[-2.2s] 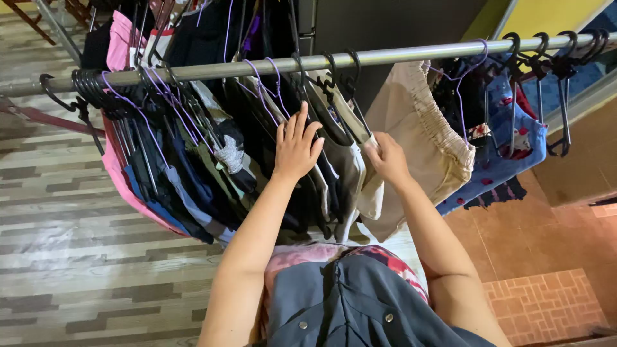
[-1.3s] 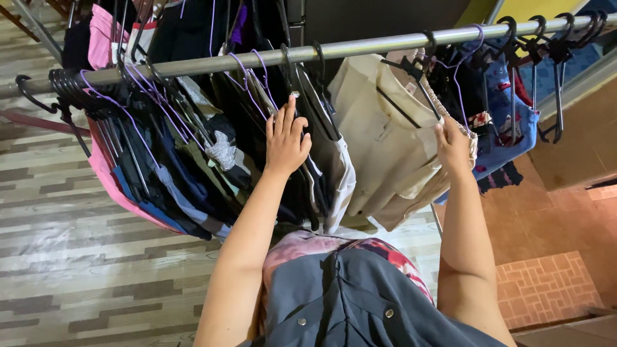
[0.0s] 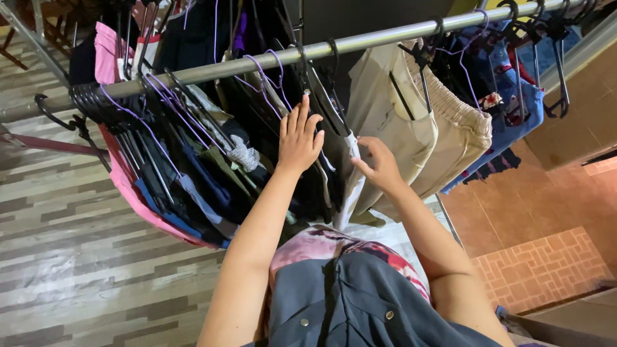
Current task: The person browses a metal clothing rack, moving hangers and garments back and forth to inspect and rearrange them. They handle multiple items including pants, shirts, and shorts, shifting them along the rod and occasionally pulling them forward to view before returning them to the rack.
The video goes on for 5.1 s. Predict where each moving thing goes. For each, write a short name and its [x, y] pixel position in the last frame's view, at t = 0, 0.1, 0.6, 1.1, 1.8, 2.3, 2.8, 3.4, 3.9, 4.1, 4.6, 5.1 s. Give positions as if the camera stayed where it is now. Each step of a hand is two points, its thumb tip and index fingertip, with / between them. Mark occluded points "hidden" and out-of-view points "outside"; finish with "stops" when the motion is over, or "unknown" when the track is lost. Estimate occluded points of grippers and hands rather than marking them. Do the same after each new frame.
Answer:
khaki top with white trim on black hanger: [347, 169] [348, 167] [358, 148] [368, 136] [376, 138] [410, 130] stops
plain black top on black hanger: hidden hidden [333, 166] [333, 166] [333, 166] [333, 166] [298, 147] [290, 149] [323, 128] [318, 126] [299, 139] [299, 139]
beige tank top on purple hanger: [324, 185] [324, 185] [324, 185] [324, 185] [324, 185] [324, 185] [324, 185] [324, 185] [324, 185] [324, 185] [316, 151] [317, 150]
left hand: [323, 129]/[319, 117] [323, 130]/[319, 118] [325, 129]/[323, 116] [318, 130]/[315, 117] [301, 141]/[294, 110] [258, 157]/[251, 129] [256, 161]/[251, 136] [256, 145]/[245, 148] [253, 144]/[240, 149] stops
right hand: [351, 160]/[356, 141] [350, 155]/[360, 130] [375, 134]/[369, 115] [408, 123]/[408, 105] [416, 127]/[427, 104] [344, 134]/[344, 119] [334, 136]/[341, 120] [350, 127]/[346, 102] [401, 120]/[399, 95] [402, 119]/[403, 94] [336, 140]/[336, 133] [359, 136]/[362, 135]

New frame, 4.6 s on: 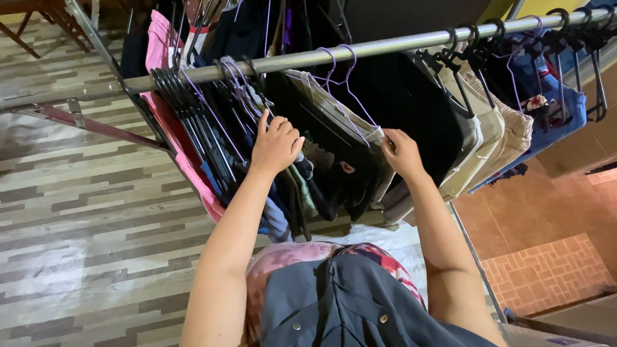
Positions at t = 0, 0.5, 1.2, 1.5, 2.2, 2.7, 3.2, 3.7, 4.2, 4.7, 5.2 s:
beige tank top on purple hanger: [374, 147] [382, 145] [392, 137] [384, 127] stops
black printed top on purple hanger: [339, 162] [339, 162] [339, 162] [339, 162] [333, 160] [361, 155] [377, 148] [424, 155] stops
black top with grey ruffled trim: [308, 177] [308, 177] [308, 177] [308, 177] [308, 177] [308, 177] [308, 177] [308, 177] [296, 161] [321, 146] [360, 140]
left hand: [303, 136]/[292, 139] [301, 136]/[292, 140] [296, 135]/[289, 141] [296, 134]/[289, 140] [297, 135]/[291, 140] [298, 135]/[291, 140] [297, 136]/[295, 120] [262, 132]/[262, 111] [257, 133]/[268, 112] stops
right hand: [379, 140]/[380, 132] [402, 137]/[404, 136] [433, 135]/[441, 121] [397, 143]/[399, 128] [370, 151]/[371, 144] [425, 148]/[425, 140] [439, 145]/[444, 131] [344, 142]/[341, 130] [291, 149]/[294, 131] [360, 131]/[360, 122] [399, 129]/[399, 115]

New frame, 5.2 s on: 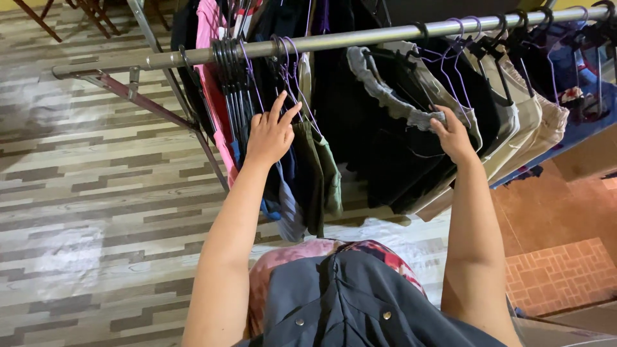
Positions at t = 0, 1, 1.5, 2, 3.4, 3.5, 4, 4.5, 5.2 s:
black top with grey ruffled trim: [397, 130] [435, 135] stops
olive green top on purple hanger: [329, 175] [329, 175] [339, 172] [349, 148] [375, 132] [376, 135] [359, 140] [381, 148] [381, 148]
dark olive shorts on purple hanger: [310, 178] [310, 178] [310, 178] [310, 178] [310, 178] [310, 178] [310, 178] [310, 178] [289, 174]
left hand: [288, 124]/[300, 103] [289, 126]/[294, 105] [288, 127]/[294, 106] [286, 128]/[294, 107] [305, 121]/[311, 102] [305, 124]/[312, 104] [305, 143]/[311, 113] [271, 131]/[275, 119] [269, 128]/[264, 126]
right hand: [429, 122]/[430, 107] [335, 160]/[334, 147] [343, 149]/[337, 126] [380, 140]/[384, 133] [423, 141]/[424, 126] [424, 144]/[418, 125] [407, 156]/[405, 131] [358, 166]/[369, 150] [339, 150]/[341, 144]

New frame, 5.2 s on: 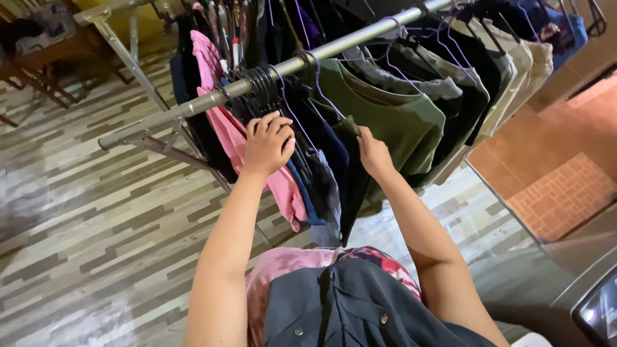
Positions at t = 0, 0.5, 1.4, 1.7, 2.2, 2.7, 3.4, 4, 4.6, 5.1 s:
dark olive shorts on purple hanger: [355, 169] [372, 153] [407, 122] stops
navy garment on black hanger: [334, 154] [334, 154] [340, 158] [339, 153] [350, 140] [341, 139] [363, 116] [363, 116] [363, 116] [362, 122]
grey-blue shorts on purple hanger: [329, 198] [329, 198] [329, 198] [329, 198] [329, 198] [329, 198] [337, 191] [345, 166] [388, 177] [432, 223]
left hand: [294, 139]/[287, 139] [292, 139]/[286, 140] [292, 140]/[285, 140] [292, 141]/[286, 141] [292, 142]/[285, 142] [289, 142]/[284, 141] [289, 146]/[288, 132] [291, 146]/[288, 130] [318, 142]/[320, 133] [342, 80]/[326, 57]
right hand: [359, 139]/[358, 132] [393, 123]/[392, 114] [343, 151]/[340, 125] [349, 140]/[334, 132] [390, 122]/[374, 116] [377, 126]/[368, 115] [330, 154]/[326, 137] [362, 134]/[356, 129] [452, 176]/[449, 170] [514, 231]/[509, 223]

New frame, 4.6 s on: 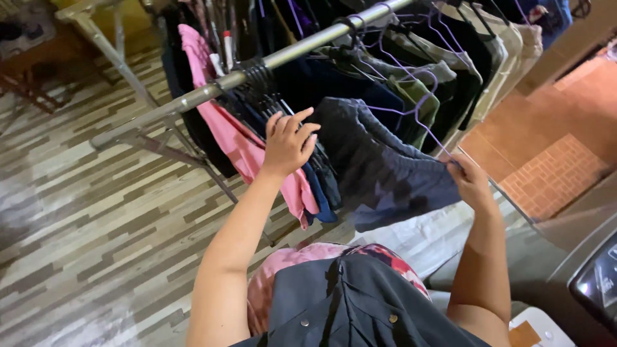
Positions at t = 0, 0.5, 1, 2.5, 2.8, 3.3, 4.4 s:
dark olive shorts on purple hanger: [403, 101] [403, 101] [403, 101] [403, 101] [403, 101] [403, 101] [364, 154]
navy garment on black hanger: [362, 94] [359, 114] [354, 132] [319, 156] [320, 158] [316, 164] [332, 133]
grey-blue shorts on purple hanger: [386, 169] [431, 212] [456, 215] [414, 172] [395, 158] [372, 136] [395, 123]
left hand: [315, 136]/[317, 127] [337, 72]/[320, 49] [341, 63]/[324, 51] [302, 92]/[295, 73] [301, 94]/[293, 75] [299, 94]/[292, 74] [283, 137]/[289, 124]
right hand: [449, 166]/[446, 160] [511, 218]/[505, 210] [520, 222]/[514, 215] [458, 138]/[453, 133] [413, 107]/[407, 101] [384, 107]/[379, 99] [364, 130]/[363, 124]

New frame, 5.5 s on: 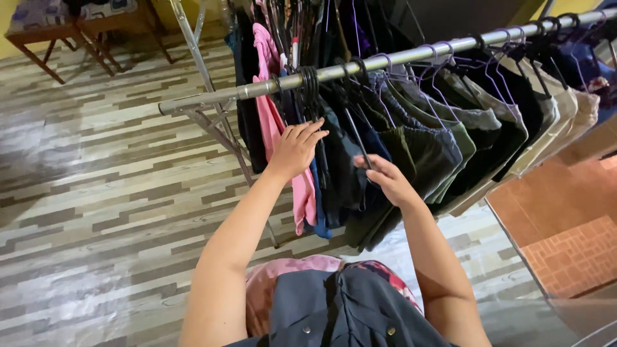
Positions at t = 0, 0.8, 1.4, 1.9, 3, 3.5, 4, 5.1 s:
dark grey shorts on black hanger: [342, 169] [381, 212] [339, 255] [268, 212] [264, 167] [253, 155] stops
black shorts on black hanger: [323, 178] [323, 178] [323, 178] [323, 178] [323, 178] [343, 193] [362, 168] [374, 159]
left hand: [314, 141]/[325, 131] [312, 156]/[321, 137] [253, 169]/[257, 147] [247, 170]/[248, 148] [286, 159]/[291, 139] [339, 156]/[343, 137] [333, 157]/[337, 138] [328, 157]/[335, 137]
right hand: [368, 173]/[359, 159] [459, 249]/[447, 222] [449, 324]/[429, 293] [340, 224]/[331, 204] [353, 205]/[352, 197] [353, 152]/[353, 143] [387, 141]/[387, 137] [416, 133]/[417, 127]

